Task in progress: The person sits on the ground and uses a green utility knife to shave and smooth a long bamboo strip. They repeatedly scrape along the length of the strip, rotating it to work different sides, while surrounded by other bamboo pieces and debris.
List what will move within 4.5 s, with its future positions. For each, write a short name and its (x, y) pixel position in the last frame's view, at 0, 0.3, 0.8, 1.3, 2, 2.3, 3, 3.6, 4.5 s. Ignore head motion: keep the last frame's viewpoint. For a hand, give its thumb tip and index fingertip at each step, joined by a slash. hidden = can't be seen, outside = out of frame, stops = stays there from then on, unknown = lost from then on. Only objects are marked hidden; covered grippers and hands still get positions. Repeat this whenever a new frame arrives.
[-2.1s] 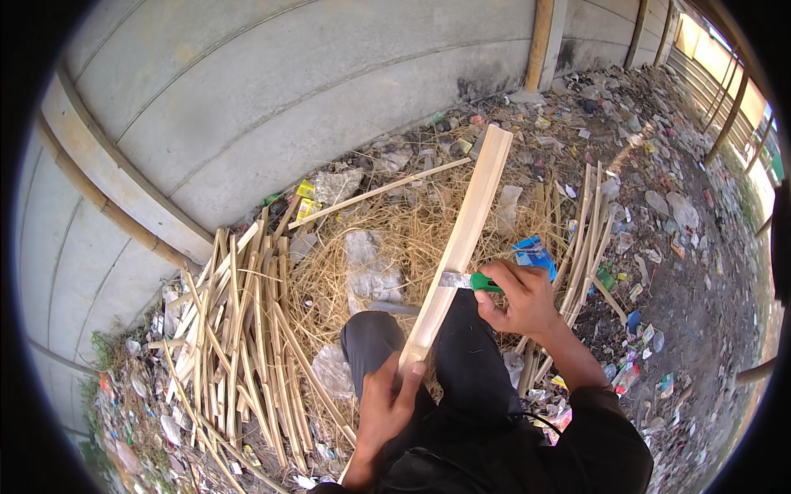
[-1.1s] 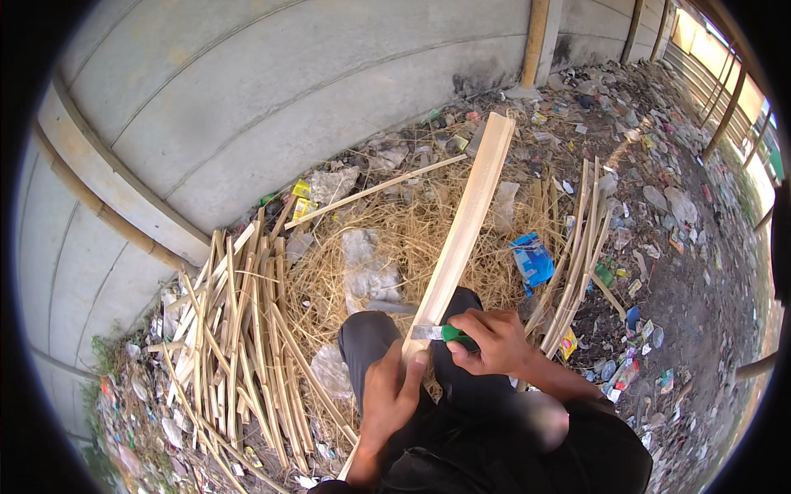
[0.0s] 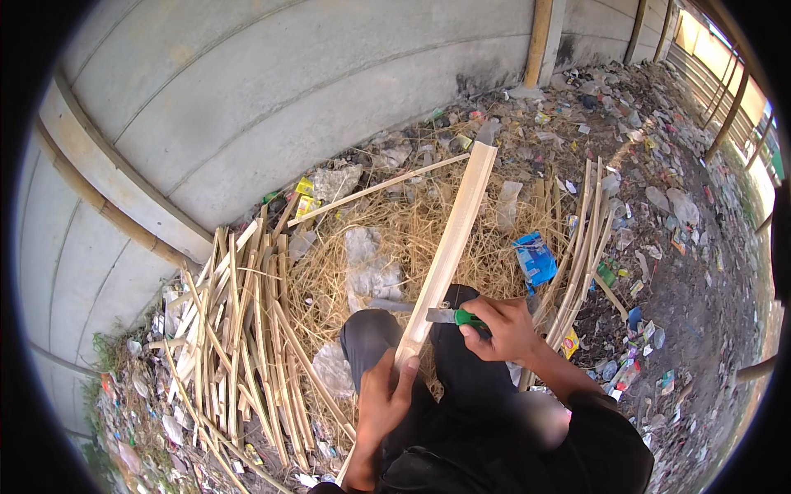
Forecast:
long flat bamboo strip: (436, 284) (449, 273) (449, 291) (447, 279) (438, 298) (447, 328) (445, 281) (461, 292) (452, 294)
green utility knife: (463, 317) (449, 331) (506, 252) (447, 338) (488, 259) (559, 189) (525, 243) (550, 217) (532, 228)
left hand: (414, 358)/(407, 364) (428, 348)/(416, 349) (422, 369)/(408, 375) (424, 355)/(409, 365) (413, 376)/(396, 391) (410, 401)/(392, 411) (417, 362)/(413, 365) (419, 373)/(419, 370) (439, 336)/(440, 339)
right hand: (462, 325)/(464, 309) (445, 341)/(451, 323) (499, 263)/(506, 249) (444, 347)/(448, 330) (484, 267)/(489, 252) (550, 188)/(550, 187) (506, 240)/(495, 227) (526, 202)/(516, 195) (508, 237)/(507, 221)

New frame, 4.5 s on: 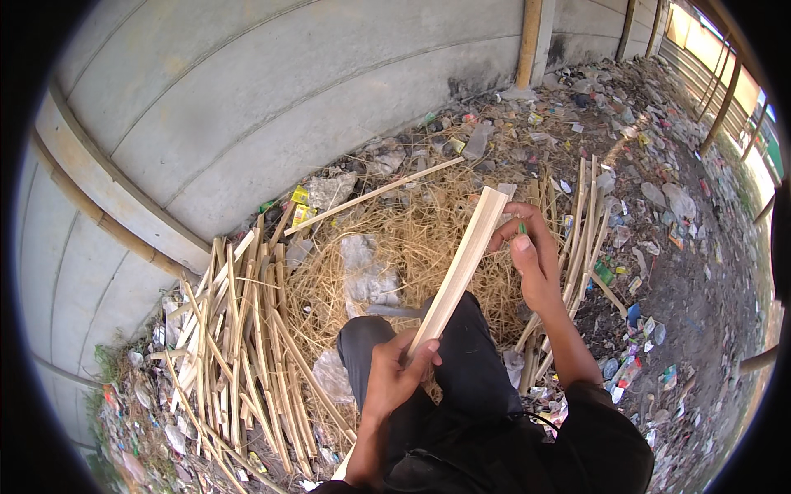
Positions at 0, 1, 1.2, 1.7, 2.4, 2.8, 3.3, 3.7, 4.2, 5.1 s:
long flat bamboo strip: (446, 300) (436, 293) (433, 299) (447, 344) (434, 310) (432, 324) (433, 326) (434, 328) (443, 352) (403, 318)
green utility knife: (523, 232) (457, 309) (460, 301) (552, 202) (466, 298) (491, 258) (482, 277) (485, 273) (537, 214) (537, 252)
left hand: (434, 342)/(436, 344) (426, 341)/(425, 347) (422, 347)/(423, 352) (425, 391)/(425, 390) (423, 355)/(421, 354) (420, 371)/(418, 372) (418, 373)/(414, 370) (418, 374)/(413, 371) (420, 398)/(415, 394) (395, 364)/(397, 362)
right hand: (499, 242)/(498, 226) (450, 322)/(461, 299) (453, 311)/(464, 289) (539, 206)/(545, 202) (458, 312)/(467, 292) (482, 266)/(491, 250) (473, 288)/(481, 272) (472, 285)/(483, 269) (528, 215)/(535, 214) (524, 257)/(527, 235)

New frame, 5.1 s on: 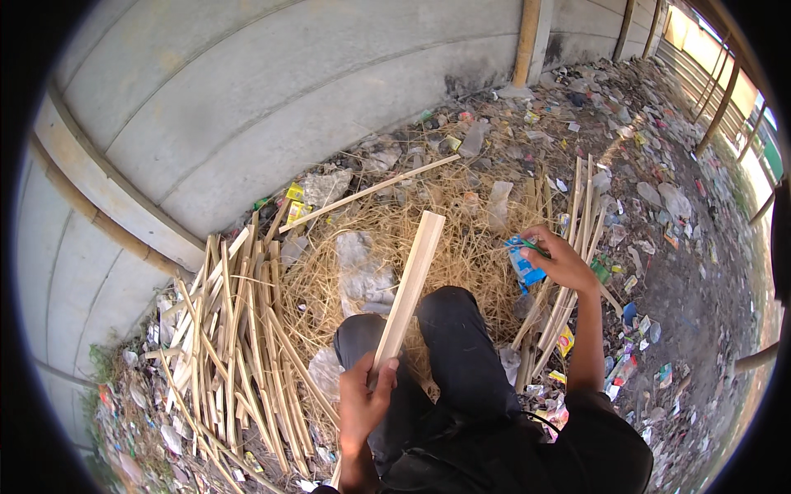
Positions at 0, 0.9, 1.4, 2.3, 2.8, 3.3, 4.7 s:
long flat bamboo strip: (400, 315) (417, 314) (420, 315) (423, 316) (422, 315) (413, 285) (449, 305)
green utility knife: (534, 248) (528, 244) (534, 241) (537, 252) (546, 255) (477, 312) (481, 288)
left hand: (392, 362)/(394, 360) (410, 355)/(409, 358) (413, 357)/(411, 359) (414, 358)/(411, 366) (412, 361)/(410, 366) (417, 324)/(421, 328) (456, 333)/(431, 288)
right hand: (521, 254)/(524, 232) (520, 246)/(510, 228) (523, 242)/(509, 241) (522, 256)/(523, 269) (527, 263)/(540, 248) (474, 302)/(458, 303) (454, 287)/(451, 308)

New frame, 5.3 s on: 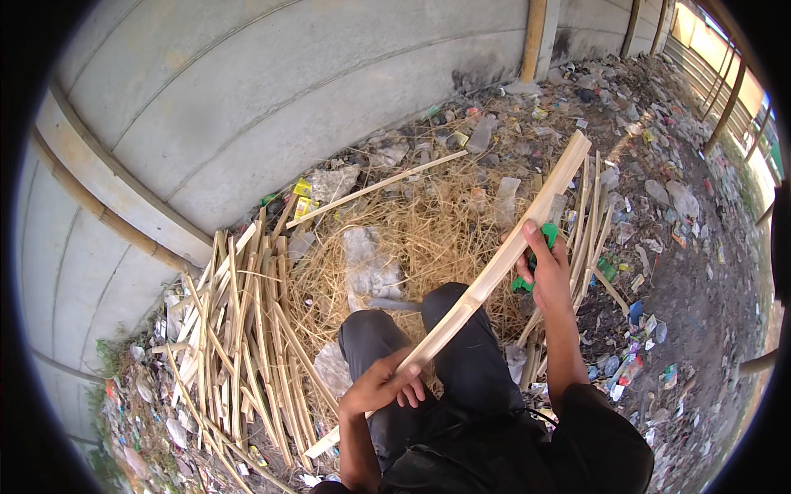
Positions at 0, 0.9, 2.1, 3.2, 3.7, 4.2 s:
long flat bamboo strip: (480, 290) (453, 269) (468, 270) (465, 287) (460, 284) (452, 297)
green utility knife: (543, 245) (525, 269) (467, 321) (468, 322) (459, 324) (502, 262)
left hand: (421, 371)/(427, 356) (429, 323)/(441, 342) (441, 334)/(442, 346) (437, 350)/(437, 355) (436, 344)/(424, 346) (425, 356)/(414, 358)
right hand: (527, 222)/(519, 239) (521, 271)/(515, 263) (460, 333)/(470, 311) (459, 333)/(470, 311) (454, 335)/(463, 316) (494, 270)/(505, 257)

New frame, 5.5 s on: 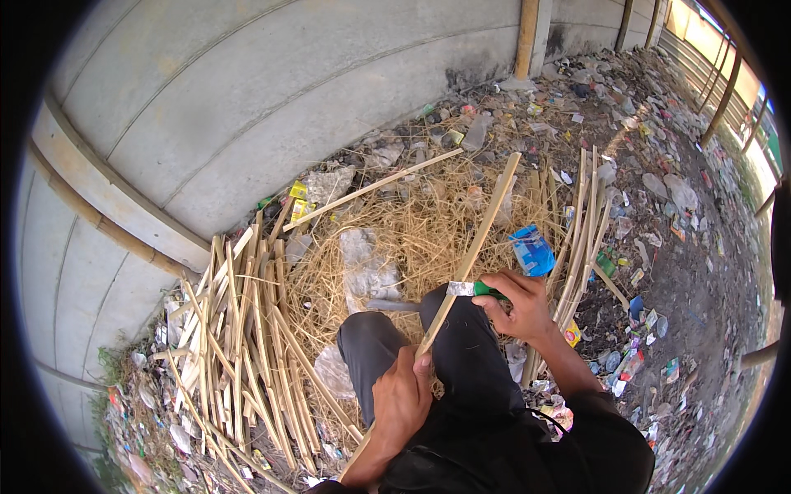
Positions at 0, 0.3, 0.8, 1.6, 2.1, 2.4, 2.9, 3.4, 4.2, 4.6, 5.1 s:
long flat bamboo strip: (450, 298) (448, 311) (442, 302) (449, 293) (449, 320) (440, 319) (449, 285) (453, 279) (450, 314) (454, 281) (447, 292)
green utility knife: (481, 289) (516, 239) (485, 287) (472, 298) (530, 226) (544, 222) (452, 323) (450, 323) (507, 261) (450, 333) (463, 309)
left hand: (425, 354)/(419, 356) (420, 365)/(412, 369) (417, 358)/(413, 367) (425, 350)/(415, 350) (420, 374)/(411, 379) (409, 371)/(413, 384) (416, 344)/(430, 370) (421, 341)/(432, 363) (419, 368)/(422, 383) (431, 350)/(425, 356) (425, 355)/(420, 359)
right hand: (472, 299)/(482, 283) (506, 246)/(513, 234) (475, 297)/(482, 280) (463, 310)/(472, 294) (525, 226)/(530, 219) (535, 226)/(539, 221) (447, 335)/(455, 316) (448, 332)/(457, 314) (501, 269)/(508, 256) (445, 344)/(452, 323) (457, 319)/(465, 302)

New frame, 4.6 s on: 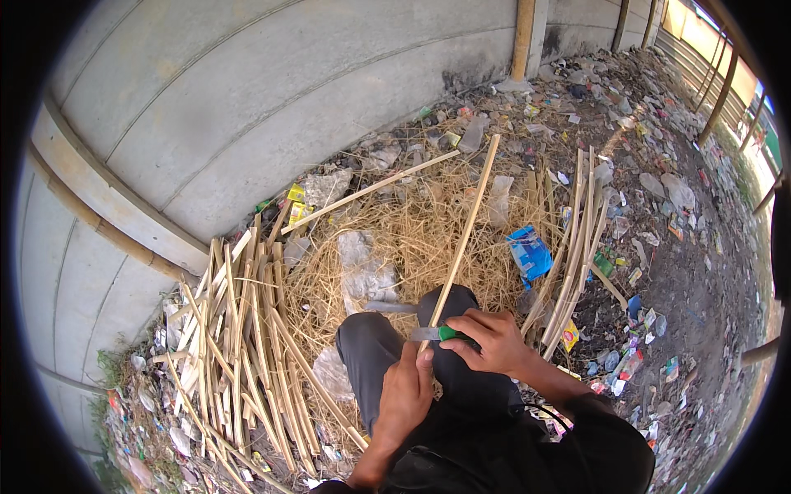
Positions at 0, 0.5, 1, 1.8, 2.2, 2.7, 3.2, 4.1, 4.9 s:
long flat bamboo strip: (450, 282) (443, 293) (438, 292) (446, 315) (446, 314) (446, 323) (441, 331) (446, 290) (442, 288)
green utility knife: (446, 333) (459, 309) (458, 304) (518, 233) (517, 232) (507, 235) (560, 191) (456, 308) (450, 315)
left hand: (428, 350)/(422, 357) (422, 356)/(417, 360) (416, 357)/(408, 363) (424, 373)/(416, 371) (443, 352)/(432, 323) (434, 359)/(436, 342) (419, 370)/(434, 358) (422, 334)/(443, 349) (425, 328)/(434, 352)
right hand: (442, 345)/(448, 323) (453, 320)/(461, 302) (453, 311)/(461, 296) (512, 237)/(517, 230) (511, 238)/(516, 230) (500, 243)/(507, 229) (550, 193)/(553, 194) (453, 321)/(463, 302) (447, 323)/(456, 309)

